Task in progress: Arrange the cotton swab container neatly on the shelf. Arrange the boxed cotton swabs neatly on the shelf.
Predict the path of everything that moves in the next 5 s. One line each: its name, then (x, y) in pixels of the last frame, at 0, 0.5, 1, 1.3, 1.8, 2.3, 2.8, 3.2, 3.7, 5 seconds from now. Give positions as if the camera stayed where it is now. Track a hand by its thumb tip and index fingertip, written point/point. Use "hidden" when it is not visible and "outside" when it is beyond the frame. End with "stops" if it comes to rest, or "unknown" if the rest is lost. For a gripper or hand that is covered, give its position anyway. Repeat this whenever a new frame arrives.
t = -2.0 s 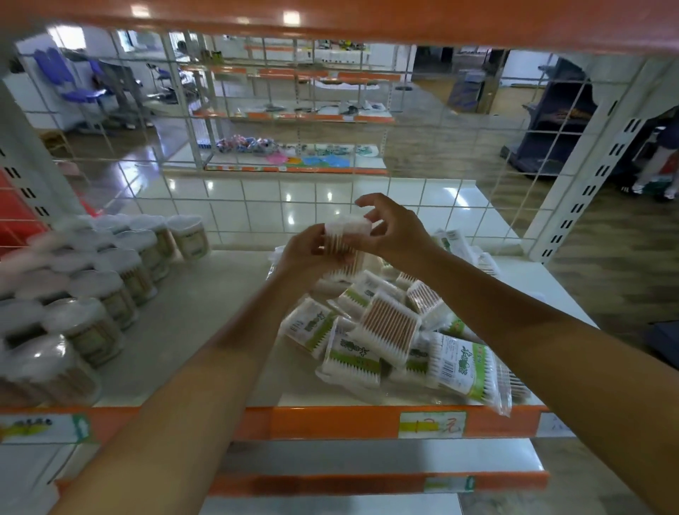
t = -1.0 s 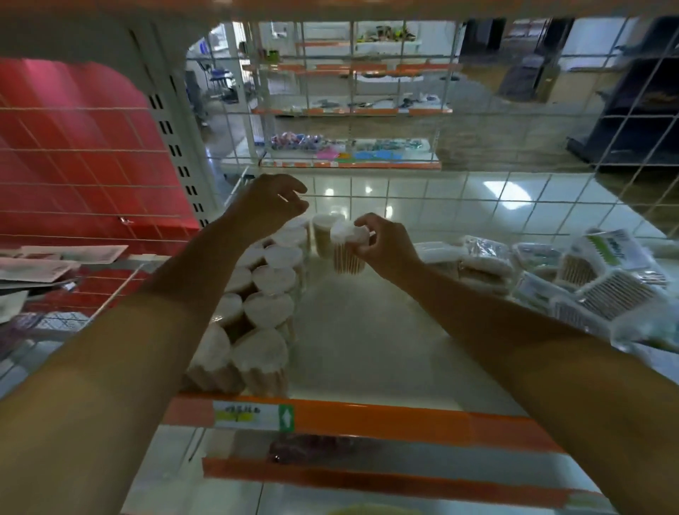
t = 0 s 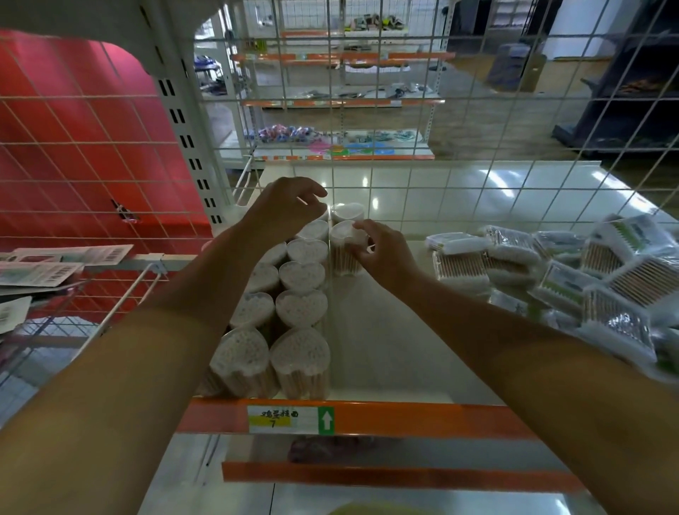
flat green-label cotton swab pack: (460, 262) (460, 262) (460, 262) (460, 262) (460, 262) (474, 260) (486, 260) (485, 261) (503, 256) (629, 218)
flat green-label cotton swab pack: (548, 286) (548, 286) (548, 286) (548, 286) (548, 286) (548, 286) (548, 286) (548, 286) (559, 280) (640, 277)
clear pack of wooden cotton swabs: (610, 323) (610, 323) (610, 323) (610, 323) (610, 323) (610, 323) (610, 323) (610, 323) (595, 327) (651, 337)
flat green-label cotton swab pack: (589, 356) (589, 356) (589, 356) (589, 356) (589, 356) (589, 356) (589, 356) (589, 356) (569, 360) (609, 374)
left hand: (324, 203)/(326, 191) (354, 203)/(357, 189) (437, 218)/(438, 208) (462, 222)/(459, 209) (456, 232)/(436, 220) (466, 235)/(451, 234) (484, 243)/(461, 234) (482, 246)/(465, 236) (502, 240)/(483, 230) (622, 204)/(633, 227)
right hand: (349, 247)/(354, 223) (369, 215)/(371, 196) (465, 219)/(461, 209) (516, 224)/(513, 213) (614, 225)/(606, 217) outside outside outside outside outside

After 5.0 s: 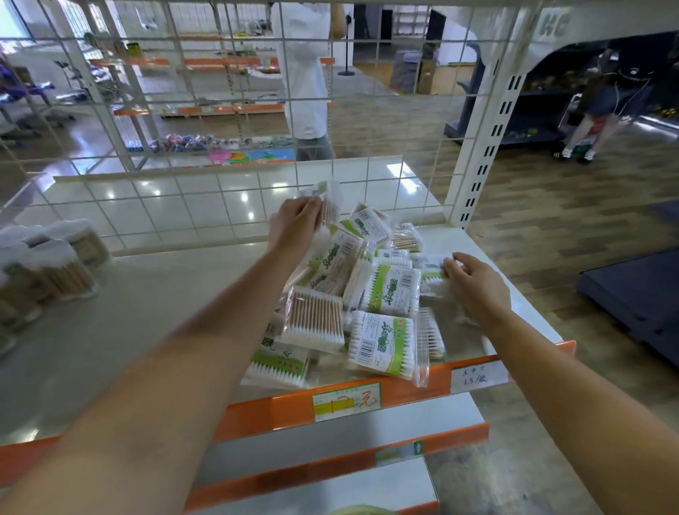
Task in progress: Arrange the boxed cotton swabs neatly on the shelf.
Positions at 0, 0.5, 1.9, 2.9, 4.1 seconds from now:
flat green-label cotton swab pack: (368, 225) (368, 225) (368, 225) (349, 213) (270, 217)
flat green-label cotton swab pack: (326, 208) (350, 239) (326, 254) stops
left hand: (315, 196)/(326, 217) (362, 193)/(365, 198) (270, 220)/(279, 220) (248, 230)/(256, 230) (222, 215)/(230, 205)
right hand: (449, 258)/(445, 268) (451, 258)/(447, 265) (400, 213)/(397, 222) (360, 204)/(369, 214) (284, 188)/(282, 186)

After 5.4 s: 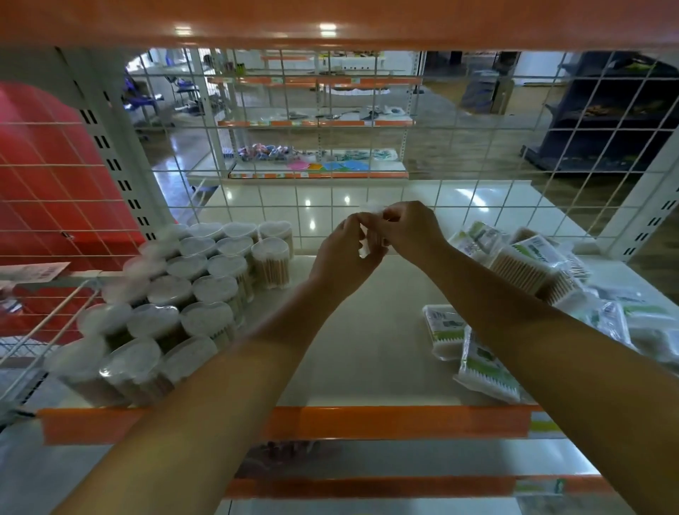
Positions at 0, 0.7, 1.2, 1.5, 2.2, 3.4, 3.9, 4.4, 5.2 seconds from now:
flat green-label cotton swab pack: (367, 240) (353, 233) (337, 245) (334, 244) (338, 244) (327, 241) stops
flat green-label cotton swab pack: (520, 272) (520, 272) (520, 272) (520, 272) (520, 272) (520, 272) (514, 281) (509, 278) (521, 249)
left hand: (383, 243)/(369, 221) (336, 235)/(338, 221) (316, 228)/(318, 222) (316, 229)/(316, 229) (324, 237)/(321, 237) (466, 250)/(459, 249) (499, 266)/(484, 262) (492, 286)/(472, 277) (491, 235)/(487, 274)
right hand: (362, 210)/(378, 232) (356, 223)/(363, 223) (348, 233)/(347, 237) (345, 230)/(346, 236) (357, 226)/(363, 213) (516, 234)/(510, 225) (518, 253)/(524, 245) (507, 274)/(521, 265) (522, 246)/(518, 218)

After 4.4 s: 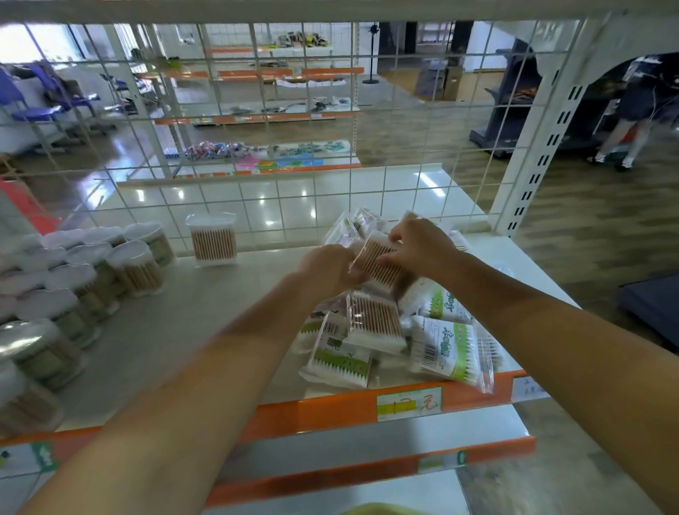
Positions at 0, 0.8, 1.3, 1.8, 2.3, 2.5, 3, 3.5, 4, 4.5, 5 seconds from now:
flat green-label cotton swab pack: (379, 261) (381, 231) (364, 235) (355, 233) (326, 241) (310, 237) (270, 229) (225, 264) (206, 260) (201, 253) (204, 251)
left hand: (366, 271)/(352, 263) (357, 220)/(357, 259) (359, 206)/(359, 219) (341, 200)/(339, 204) (319, 209)/(313, 224) (306, 208)/(303, 221) (261, 204)/(259, 202) (218, 225)/(223, 224) (205, 228)/(211, 228) (165, 204)/(171, 192) (160, 221)/(170, 220)
right hand: (376, 258)/(393, 247) (382, 228)/(379, 201) (375, 248)/(364, 240) (377, 238)/(377, 242) (311, 243)/(332, 232) (286, 242)/(316, 243) (279, 228)/(286, 222) (245, 252)/(252, 249) (226, 262)/(236, 250) (217, 236)/(231, 234) (224, 234)/(238, 231)

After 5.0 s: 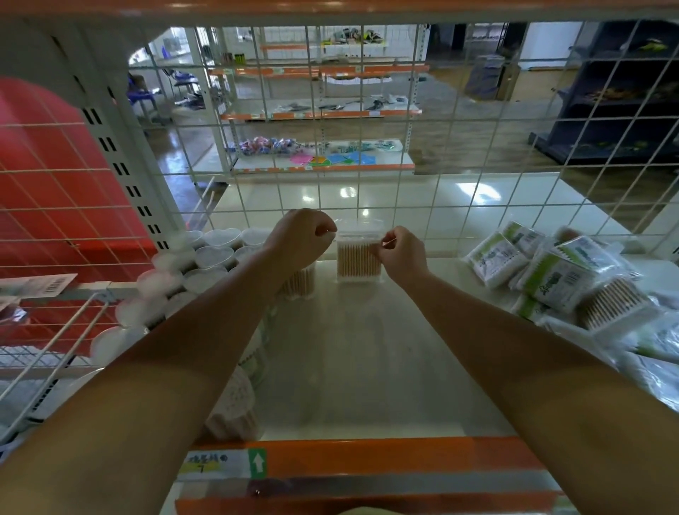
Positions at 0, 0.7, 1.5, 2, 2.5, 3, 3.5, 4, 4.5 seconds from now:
flat green-label cotton swab pack: (495, 259) (495, 259) (495, 259) (498, 254) (494, 249) (502, 238) (486, 234) (449, 232) (428, 244)
left hand: (331, 228)/(334, 227) (395, 234)/(393, 241) (502, 236)/(484, 235) (498, 233)/(476, 247) (503, 245)/(476, 263) (503, 248)/(477, 237) (486, 252)/(467, 230) (472, 242)/(451, 231) (421, 251)/(415, 229)
right hand: (375, 243)/(385, 239) (438, 243)/(434, 232) (557, 228)/(551, 226) (564, 234)/(556, 232) (565, 240)/(559, 240) (568, 242)/(561, 242) (543, 235)/(533, 232) (454, 202)/(466, 229) (440, 222)/(438, 226)

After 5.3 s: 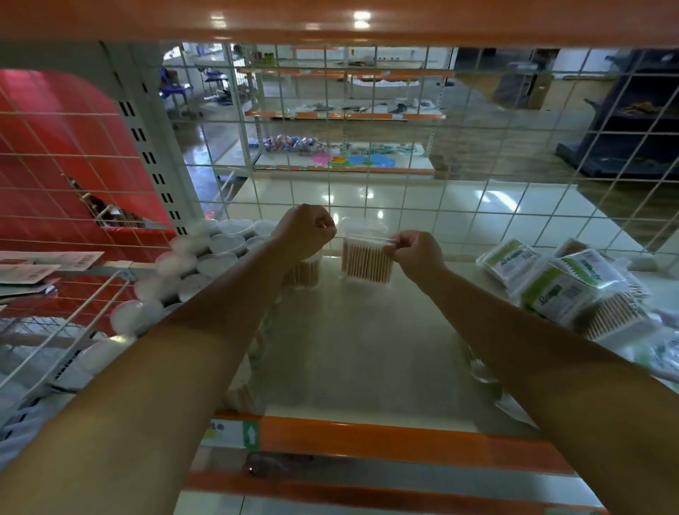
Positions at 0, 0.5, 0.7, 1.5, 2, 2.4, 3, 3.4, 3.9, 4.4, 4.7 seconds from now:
flat green-label cotton swab pack: (558, 294) (558, 294) (558, 294) (558, 294) (558, 294) (558, 294) (552, 297) (554, 300) (568, 273) (578, 254) (575, 265)
left hand: (332, 226)/(333, 224) (338, 223)/(339, 224) (341, 226)/(343, 226) (454, 233)/(452, 227) (519, 257)/(513, 251) (527, 277)/(513, 272) (517, 288)/(504, 284) (523, 285)/(508, 288) (535, 264)/(511, 267) (549, 231)/(548, 250) (553, 240)/(546, 254)
right hand: (386, 245)/(386, 243) (381, 245)/(380, 239) (383, 243)/(389, 232) (466, 228)/(475, 217) (559, 240)/(565, 231) (549, 274)/(568, 268) (546, 288)/(561, 277) (548, 291)/(557, 273) (575, 254)/(578, 229) (584, 242)/(588, 220) (595, 243)/(605, 221)

